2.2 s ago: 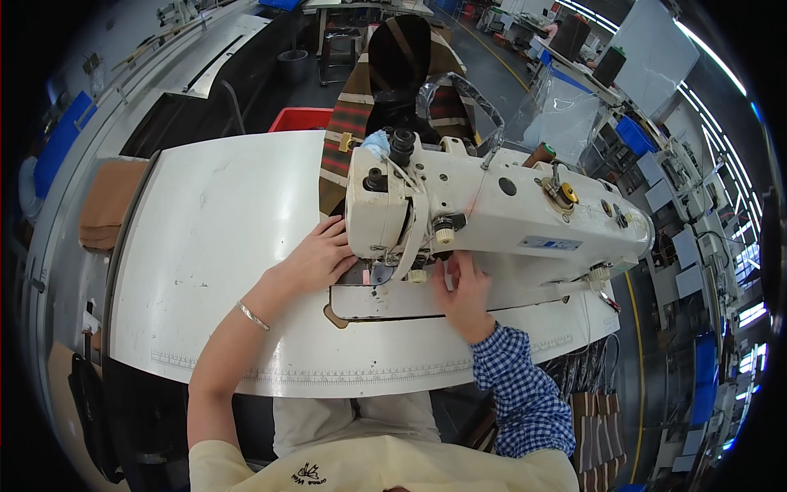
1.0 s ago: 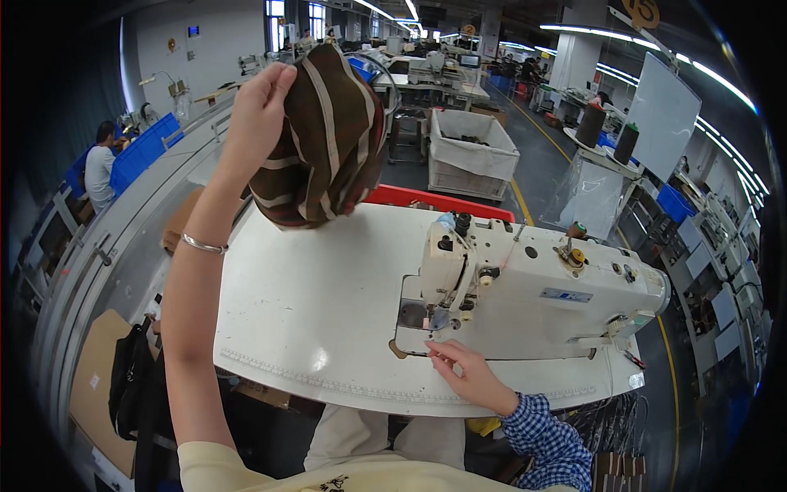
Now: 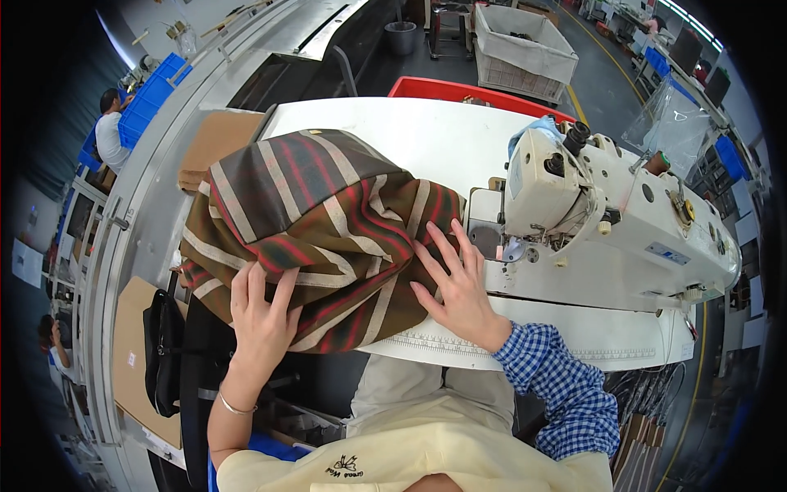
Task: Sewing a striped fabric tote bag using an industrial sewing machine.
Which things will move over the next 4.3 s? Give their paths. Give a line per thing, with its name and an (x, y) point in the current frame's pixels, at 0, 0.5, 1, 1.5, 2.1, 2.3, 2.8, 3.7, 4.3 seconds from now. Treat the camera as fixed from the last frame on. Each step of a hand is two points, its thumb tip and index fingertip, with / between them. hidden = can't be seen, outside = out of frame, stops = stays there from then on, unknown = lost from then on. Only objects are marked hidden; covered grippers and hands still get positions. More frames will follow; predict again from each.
brown striped tote bag: (317, 240) (298, 245) (271, 144) (448, 30) (524, 97) hidden hidden hidden hidden
brown striped tote bag: (639, 449) (639, 449) (639, 449) (639, 449) (639, 449) (639, 449) (639, 449) outside hidden
left hand: (300, 304)/(292, 269) (192, 281)/(198, 260) (183, 36)/(171, 41) (419, 67)/(422, 32) (334, 425)/(327, 424) (332, 401)/(323, 398) (367, 376)/(357, 374) (514, 464)/(520, 468) outside
right hand: (417, 287)/(419, 247) (431, 287)/(442, 239) (431, 302)/(439, 260) (436, 304)/(440, 274) (461, 353)/(462, 329) (457, 357)/(459, 335) (618, 424)/(636, 417) unknown

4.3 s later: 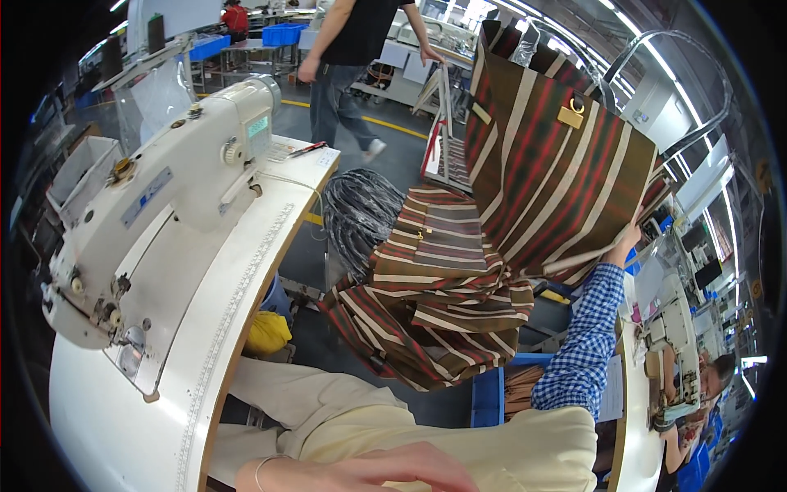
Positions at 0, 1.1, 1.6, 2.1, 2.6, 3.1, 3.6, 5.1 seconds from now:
brown striped tote bag: (556, 172) (422, 244) (209, 445) hidden hidden hidden hidden (217, 435)
left hand: outside (259, 365)/(230, 335) unknown
right hand: (644, 209)/(626, 208) (573, 212)/(541, 191) (290, 323)/(270, 320) outside outside/(148, 473) outside/(149, 476) unknown

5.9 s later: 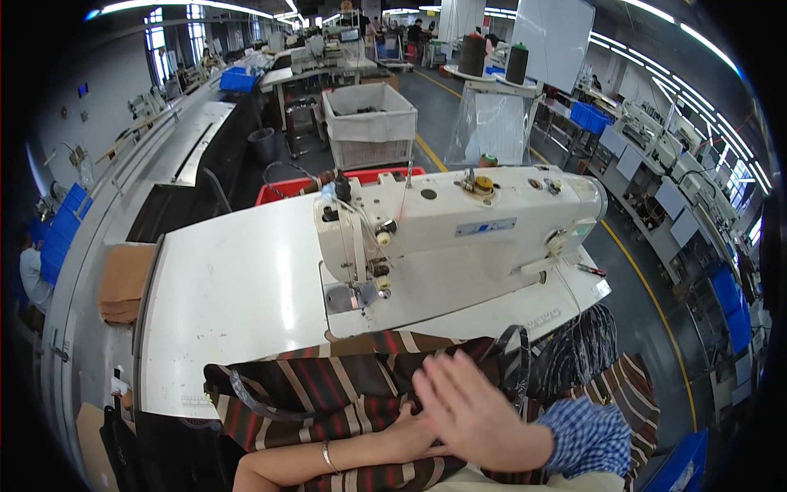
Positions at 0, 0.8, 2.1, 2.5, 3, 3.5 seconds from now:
brown striped tote bag: (350, 400) (349, 418) (353, 410) (347, 400) (353, 411) (359, 421)
left hand: (457, 453)/(454, 407) (308, 405)/(296, 382) (367, 398)/(361, 395) (359, 385)/(350, 379) (338, 410)/(348, 388) (319, 407)/(334, 389)
right hand: (428, 418)/(419, 373) (371, 318)/(395, 317) (392, 301)/(403, 294) (381, 296)/(392, 290) (372, 331)/(382, 297) (421, 396)/(408, 355)

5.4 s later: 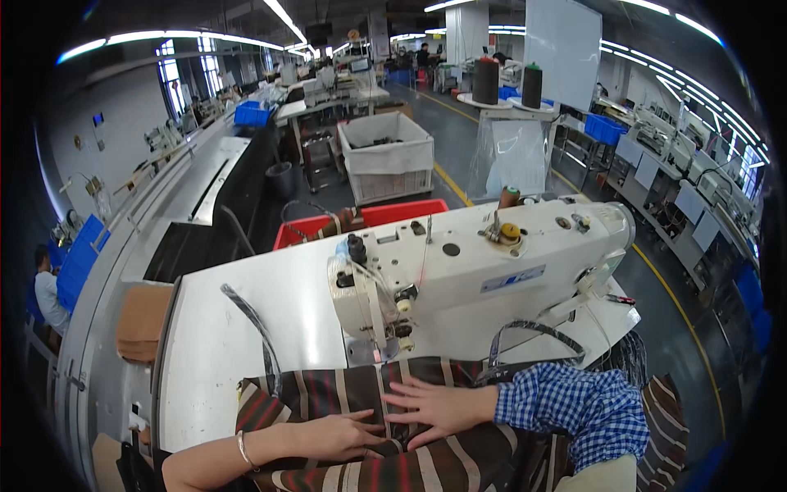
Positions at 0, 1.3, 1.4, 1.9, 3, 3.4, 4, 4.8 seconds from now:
brown striped tote bag: (375, 430) (394, 432) (392, 431) (384, 451) (388, 466) (388, 467) (387, 462) (394, 464)
left hand: (373, 462)/(386, 444) (383, 427)/(386, 381) (382, 423)/(384, 375) (376, 400)/(375, 360) (375, 395)/(370, 394) (377, 399)/(372, 395) (384, 387)/(379, 381) (395, 408)/(390, 397)
right hand: (412, 450)/(388, 419) (428, 423)/(400, 398) (415, 410)/(394, 390) (397, 380)/(391, 353) (384, 385)/(390, 377) (386, 386)/(391, 372) (385, 376)/(392, 366) (386, 374)/(392, 368)

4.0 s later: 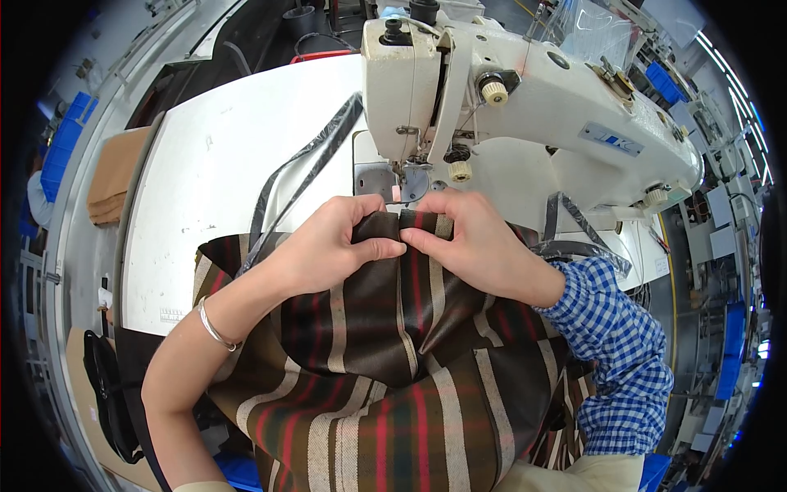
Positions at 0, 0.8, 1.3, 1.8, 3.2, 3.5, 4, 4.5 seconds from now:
brown striped tote bag: (387, 367) (394, 366) (399, 361) (392, 355) (395, 338) (389, 330) (389, 334) (394, 335)
left hand: (401, 251)/(394, 241) (409, 285)/(403, 267) (408, 260)/(385, 248) (369, 219)/(355, 207) (387, 260)/(402, 216) (386, 261)/(403, 217) (389, 260)/(401, 217) (388, 261)/(396, 215)
right hand: (406, 235)/(417, 222) (405, 232)/(412, 226) (401, 223)/(408, 220) (394, 221)/(400, 211) (447, 218)/(422, 211) (439, 228)/(424, 209) (448, 223)/(444, 211) (442, 224)/(441, 224)

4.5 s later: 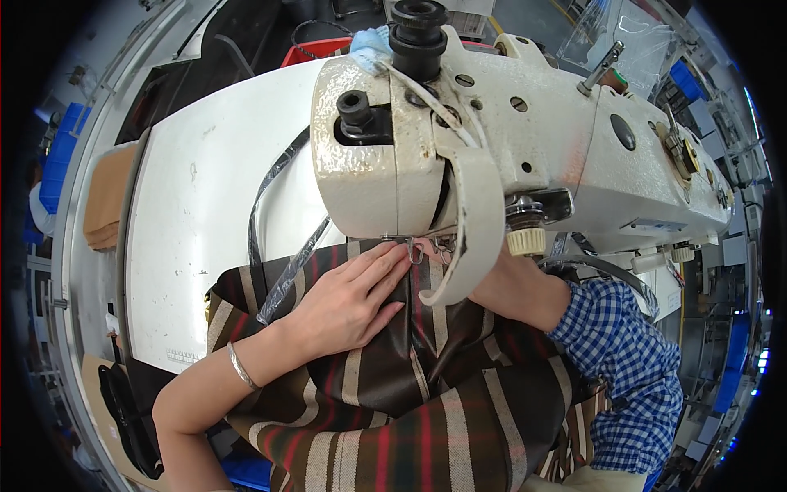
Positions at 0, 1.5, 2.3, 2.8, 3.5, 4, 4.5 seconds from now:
brown striped tote bag: (400, 381) (395, 388) (399, 388) (395, 383) (399, 382) (398, 377) (383, 341)
right hand: (455, 262)/(453, 261) (450, 267)/(455, 271) (445, 263)/(449, 264) (478, 258)/(477, 247) (492, 236)/(487, 239) (467, 263)/(456, 250) (455, 289)/(444, 264)

